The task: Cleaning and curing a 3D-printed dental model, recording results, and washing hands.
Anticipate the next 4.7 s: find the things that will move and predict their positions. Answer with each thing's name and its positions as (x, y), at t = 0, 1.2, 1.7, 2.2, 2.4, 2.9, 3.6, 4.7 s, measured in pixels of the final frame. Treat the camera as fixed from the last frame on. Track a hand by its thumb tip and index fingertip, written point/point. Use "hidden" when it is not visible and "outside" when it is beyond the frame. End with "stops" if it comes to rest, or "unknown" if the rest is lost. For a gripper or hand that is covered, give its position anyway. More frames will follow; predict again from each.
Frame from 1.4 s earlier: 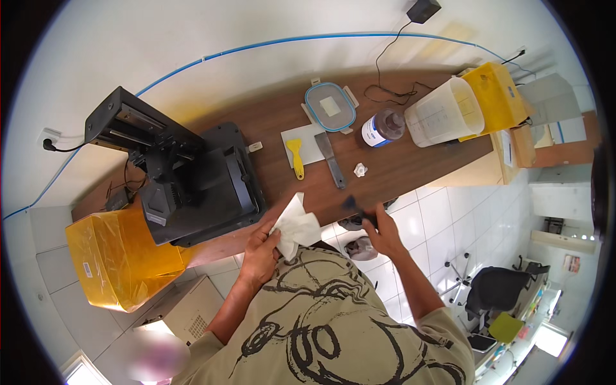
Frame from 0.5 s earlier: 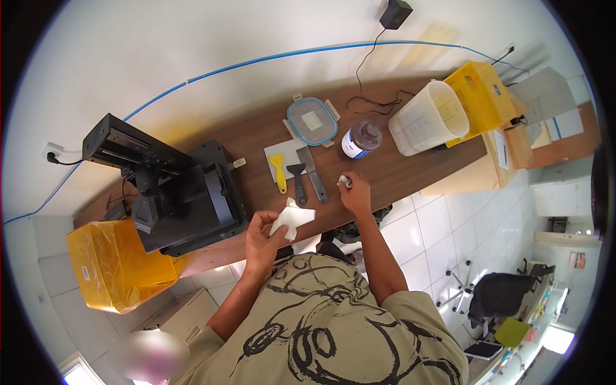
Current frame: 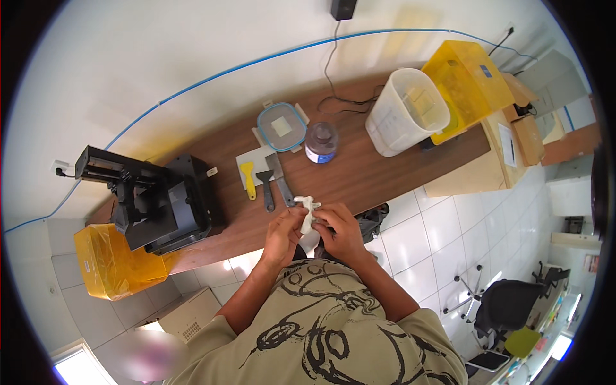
large white paper tissue: (307, 215) (375, 218) (402, 168) (402, 159) stops
left hand: (301, 214)/(305, 209) (360, 215)/(363, 213) (413, 123)/(416, 112) (356, 141)/(365, 142) (349, 147)/(353, 145) (357, 146)/(350, 140) (376, 145)/(365, 143) (361, 142)/(362, 140)
right hand: (321, 222)/(319, 212) (370, 221)/(373, 211) (403, 169)/(399, 164) (422, 173)/(416, 170) (426, 171)/(419, 169) stops

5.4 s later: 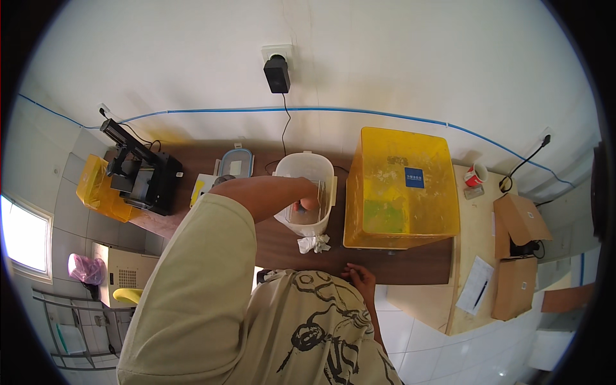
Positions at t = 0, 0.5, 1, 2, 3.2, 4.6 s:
left hand: (310, 210)/(308, 209) (297, 214)/(306, 212) (297, 216)/(304, 210) (305, 217)/(306, 209) (308, 213)/(309, 210) (304, 211)/(305, 205)

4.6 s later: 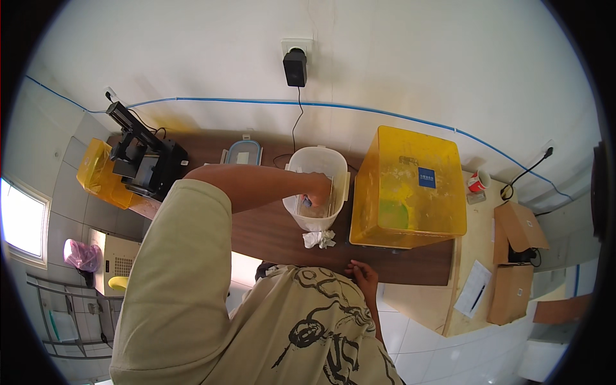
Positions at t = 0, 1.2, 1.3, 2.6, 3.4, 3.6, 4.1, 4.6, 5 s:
blue-grey 3D-printed dental model: (307, 201) (306, 200) (306, 200) (312, 193) (309, 176) (309, 176) (311, 175) (307, 180) (303, 178)
left hand: (311, 206)/(312, 200) (309, 203)/(315, 192) (309, 202)/(315, 192) (307, 186)/(317, 179) (297, 173)/(315, 165) (296, 172)/(315, 165) (298, 176)/(315, 166) (292, 180)/(309, 170) (290, 181)/(303, 164)
right hand: (355, 267)/(352, 261) (354, 266)/(352, 260) (354, 266)/(352, 260) (354, 265)/(351, 260) (355, 265)/(352, 260) (354, 265)/(352, 260) (345, 264)/(347, 265) (325, 254)/(320, 245) (305, 253)/(300, 244)

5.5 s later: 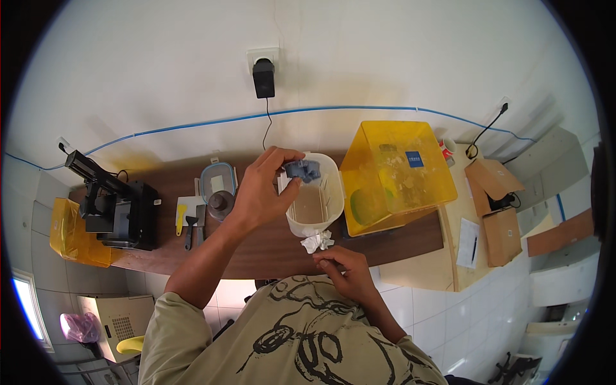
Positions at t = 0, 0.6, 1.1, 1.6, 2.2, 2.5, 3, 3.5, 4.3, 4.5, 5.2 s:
blue-grey 3D-printed dental model: (302, 170) (313, 177) (301, 175) (299, 181) (326, 168) (347, 138) (387, 132) (375, 148) (326, 180) (323, 180) (320, 185)
left hand: (294, 182)/(299, 158) (299, 193)/(315, 179) (291, 186)/(300, 167) (290, 189)/(295, 160) (280, 177)/(282, 159) (279, 182)/(280, 169) (280, 185)/(282, 174) (286, 189)/(288, 179) (312, 192)/(297, 173) (313, 195)/(301, 177) (307, 191)/(312, 171)
right hand: (324, 262)/(318, 256) (321, 266)/(316, 259) (320, 266)/(317, 259) (316, 195)/(320, 174) (330, 175)/(339, 164) (344, 157)/(359, 146) (368, 157)/(387, 143) (345, 163)/(360, 152) (331, 189)/(334, 181) (329, 190)/(332, 182) (321, 197)/(334, 189)

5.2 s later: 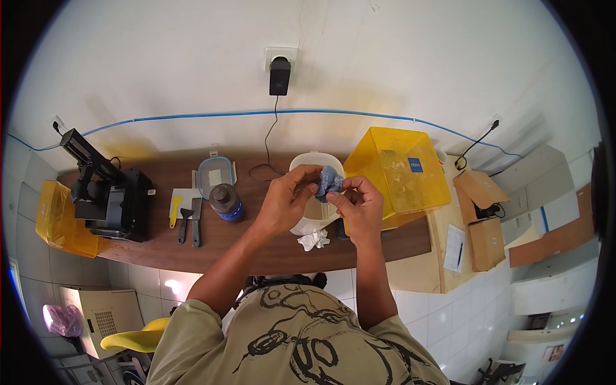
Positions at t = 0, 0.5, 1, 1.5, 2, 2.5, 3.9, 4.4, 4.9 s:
blue-grey 3D-printed dental model: (328, 183) (318, 180) (311, 178) (310, 178) (312, 178) (324, 180) (323, 185) stops
left hand: (315, 188)/(321, 169) (314, 181)/(314, 163) (299, 173)/(312, 156) (300, 173)/(311, 159) (302, 176)/(315, 159) (319, 184)/(319, 167) stops
right hand: (328, 194)/(341, 187) (332, 190)/(335, 186) (344, 185)/(338, 182) (331, 191)/(331, 181) (322, 197)/(326, 187) (327, 193)/(331, 177) (324, 191)/(328, 180) (332, 191)/(330, 179) (335, 190)/(329, 179)

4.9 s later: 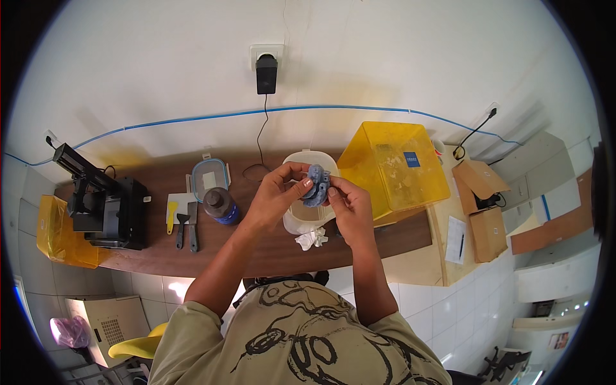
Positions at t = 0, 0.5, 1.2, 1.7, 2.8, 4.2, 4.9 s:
blue-grey 3D-printed dental model: (316, 185) (318, 185) (317, 183) (319, 181) (316, 186) (329, 171) (313, 178)
left hand: (311, 180)/(312, 170) (317, 198)/(314, 167) (310, 191)/(314, 160) (312, 192)/(314, 159) (314, 198)/(311, 164) (312, 196)/(312, 155) (280, 153)/(286, 154)
right hand: (329, 189)/(323, 178) (331, 187)/(324, 177) (329, 189)/(326, 178) (326, 190)/(324, 181) (329, 190)/(326, 176) (325, 186)/(333, 169) (315, 186)/(329, 172)

